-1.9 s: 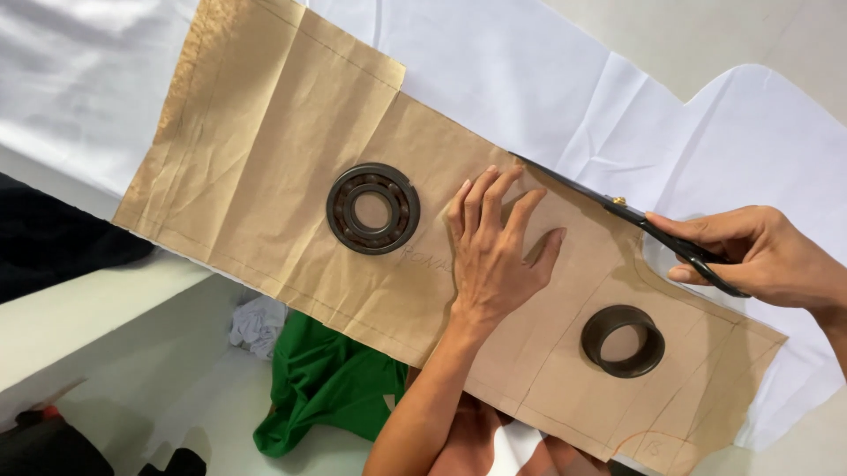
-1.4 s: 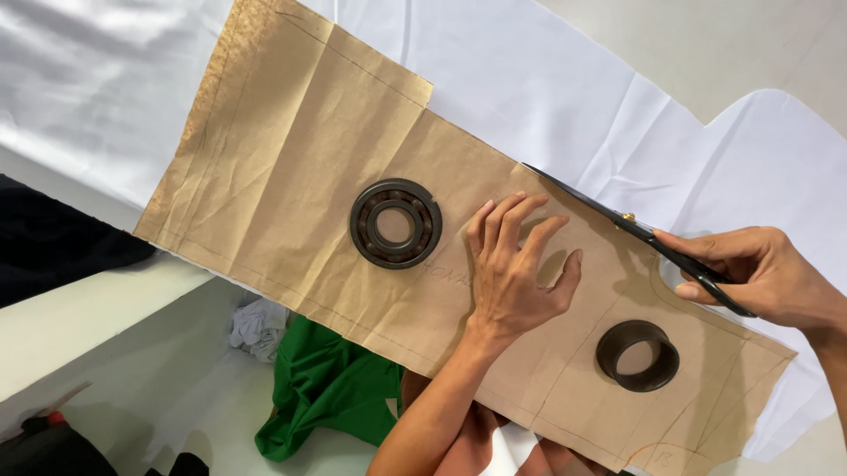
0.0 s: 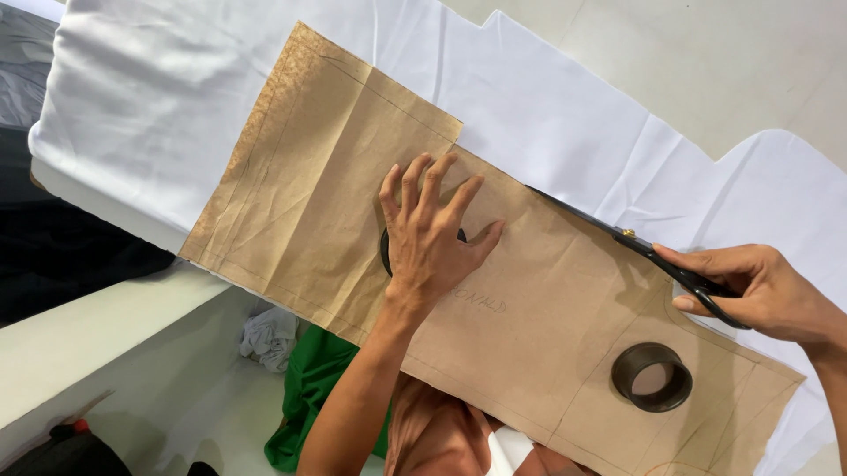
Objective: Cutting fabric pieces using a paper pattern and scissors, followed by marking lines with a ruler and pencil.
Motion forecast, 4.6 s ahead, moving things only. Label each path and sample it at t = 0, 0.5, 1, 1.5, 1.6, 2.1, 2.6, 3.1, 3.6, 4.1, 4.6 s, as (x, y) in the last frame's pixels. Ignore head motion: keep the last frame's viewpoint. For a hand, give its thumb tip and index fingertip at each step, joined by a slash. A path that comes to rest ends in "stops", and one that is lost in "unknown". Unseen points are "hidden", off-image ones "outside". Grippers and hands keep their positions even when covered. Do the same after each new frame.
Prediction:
black tailor's scissors: (634, 245) (621, 241) (615, 240) (607, 238) (602, 235) (597, 230) (588, 224) (580, 216) (575, 216) (574, 211) (607, 225)
right hand: (679, 306)/(657, 251) (668, 303)/(646, 250) (662, 302)/(642, 247) (652, 303)/(633, 244) (647, 300)/(629, 241) (641, 297)/(622, 235) (631, 291)/(613, 231) (625, 282)/(606, 221) (618, 281)/(599, 221) (618, 276)/(599, 216) (649, 293)/(636, 235)

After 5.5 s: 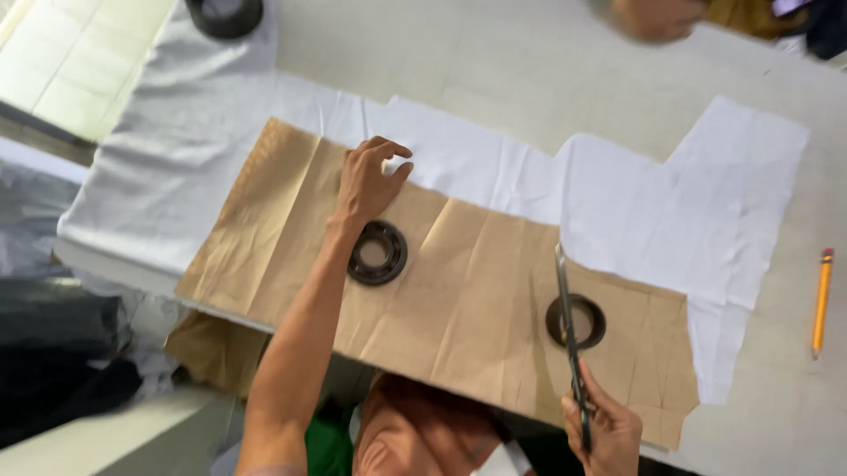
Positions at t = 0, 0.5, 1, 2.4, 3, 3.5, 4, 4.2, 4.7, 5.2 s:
black tailor's scissors: (572, 346) (444, 301) (390, 263) (355, 237) (351, 232) (351, 232) (355, 236) (355, 236) (355, 231) (356, 226)
left hand: (411, 168)/(412, 160) (432, 186)/(432, 179) (442, 178)/(434, 172) (374, 151)/(369, 148) (372, 148)/(369, 146) (371, 144)/(368, 145) stops
right hand: (567, 402)/(582, 360) (426, 355)/(452, 319) (364, 293)/(396, 272) (313, 275)/(356, 252) (306, 268)/(343, 237) (308, 267)/(341, 235) (313, 274)/(344, 236) (310, 270)/(345, 240) (310, 264)/(345, 233) (312, 257)/(349, 230)

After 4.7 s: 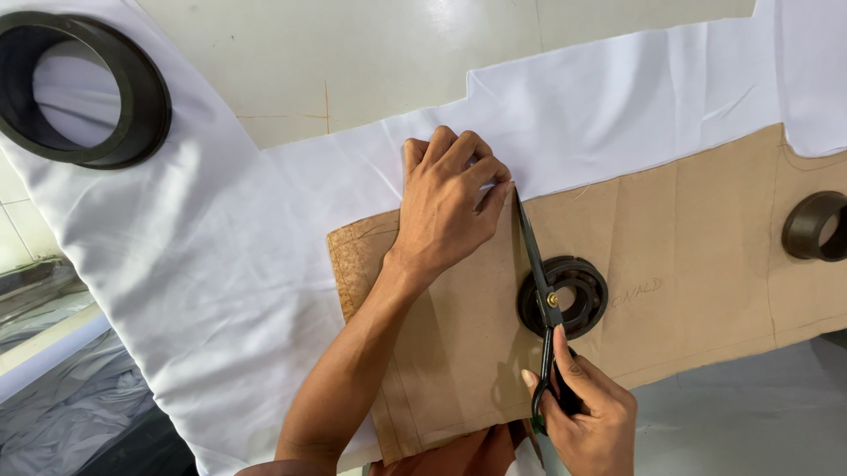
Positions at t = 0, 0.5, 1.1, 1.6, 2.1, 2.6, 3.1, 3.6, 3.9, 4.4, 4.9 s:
black tailor's scissors: (551, 304) (550, 300) (547, 298) (555, 305) (557, 304) (555, 297) (611, 269) (639, 205) (649, 175) (639, 145) (637, 142)
left hand: (500, 174)/(499, 183) (501, 172)/(499, 184) (500, 175)/(499, 185) (499, 179)/(498, 185) (497, 179)/(498, 185) (501, 177)/(499, 184) (507, 184)/(497, 181) (526, 249)/(496, 218) (537, 250)/(501, 215) (535, 245)/(498, 212) (531, 240)/(495, 210)
right hand: (528, 373)/(558, 328) (530, 369)/(559, 320) (535, 373)/(560, 319) (546, 380)/(569, 323) (555, 381)/(574, 322) (555, 377)/(573, 319) (664, 334)/(635, 281) (714, 239)/(661, 208) (728, 204)/(668, 177) (730, 167)/(662, 143) (733, 163)/(668, 131)

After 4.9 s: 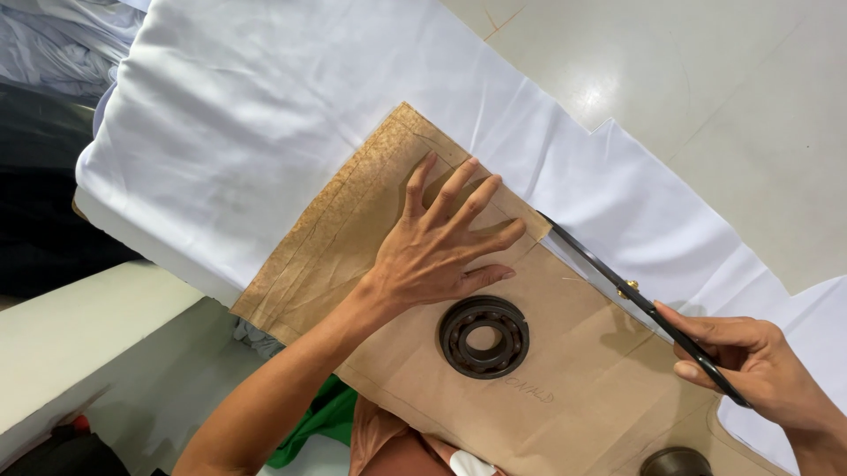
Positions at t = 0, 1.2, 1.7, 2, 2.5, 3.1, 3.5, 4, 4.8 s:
black tailor's scissors: (635, 296) (617, 280) (607, 272) (601, 268) (590, 257) (582, 250) (579, 250) (572, 243) (559, 236)
left hand: (516, 271)/(519, 223) (512, 265)/(513, 222) (511, 266)/(497, 225) (511, 267)/(488, 227) (512, 265)/(484, 230) (481, 235)/(471, 213) (466, 213)/(454, 181) (452, 197)/(440, 175) (447, 203)/(439, 178)
right hand: (676, 371)/(660, 310) (661, 365)/(647, 299) (649, 358)/(639, 292) (645, 355)/(635, 290) (635, 342)/(625, 277) (628, 333)/(616, 268) (630, 333)/(616, 267) (622, 325)/(608, 264) (612, 322)/(602, 257)

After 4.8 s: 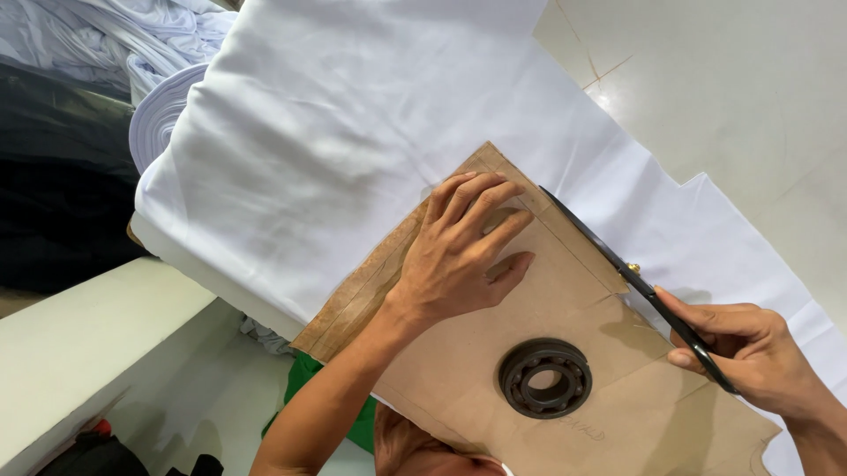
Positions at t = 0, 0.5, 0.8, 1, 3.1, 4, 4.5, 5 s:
black tailor's scissors: (637, 282) (663, 373) (680, 430) (691, 468) (663, 451) stops
yellow wooden ruler: hidden hidden hidden hidden (713, 465) (427, 423) (373, 356) (276, 241)
yellow pencil with pink eraser: hidden hidden hidden hidden hidden (446, 468) (389, 421) (448, 464)
left hand: (528, 245)/(525, 220) (520, 232)/(536, 210) (446, 158)/(472, 163) (485, 288)/(487, 285) outside outside/(449, 440) (371, 437)/(375, 420) (279, 272)/(278, 261)

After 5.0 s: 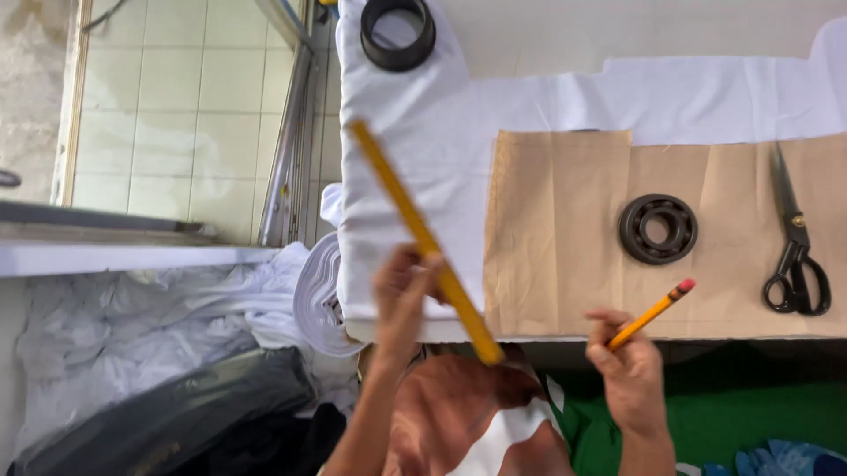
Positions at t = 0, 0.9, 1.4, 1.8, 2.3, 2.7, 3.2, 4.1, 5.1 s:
yellow wooden ruler: (426, 243) (550, 217) (543, 224) (507, 230) (504, 228) stops
yellow pencil with pink eraser: (641, 323) (502, 289) (384, 311) (393, 308) (391, 307) (386, 311) (388, 312) (396, 316) (386, 285)
left hand: (439, 260)/(434, 260) (517, 319)/(511, 279) (395, 293)/(417, 301) (400, 300)/(418, 305) (398, 298)/(415, 304) (395, 302)/(412, 306) (399, 304)/(414, 309) (408, 310)/(421, 311) (386, 276)/(405, 270)
right hand: (592, 346)/(590, 314) (515, 313)/(509, 309) (541, 258)/(550, 215) (503, 272)/(509, 224) stops

